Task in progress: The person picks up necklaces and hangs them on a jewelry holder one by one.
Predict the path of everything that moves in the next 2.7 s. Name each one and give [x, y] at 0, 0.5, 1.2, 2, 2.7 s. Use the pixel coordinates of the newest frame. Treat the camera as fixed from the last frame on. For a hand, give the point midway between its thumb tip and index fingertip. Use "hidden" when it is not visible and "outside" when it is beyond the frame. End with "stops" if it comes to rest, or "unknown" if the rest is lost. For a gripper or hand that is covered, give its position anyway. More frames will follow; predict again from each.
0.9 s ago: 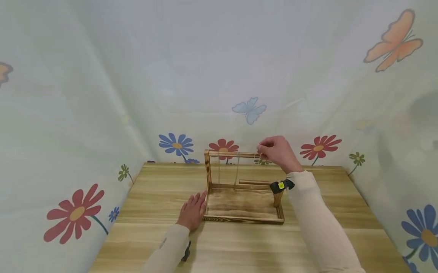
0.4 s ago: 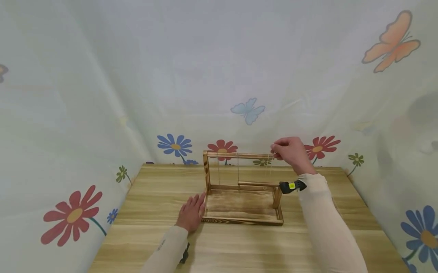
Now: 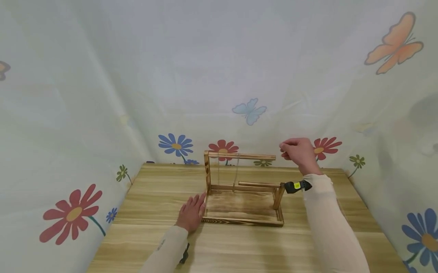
thin chain necklace: [281, 167] [284, 168] [276, 169] [270, 168] [260, 170]
right hand: [274, 145] [276, 145] [270, 147] [265, 146] [256, 149]

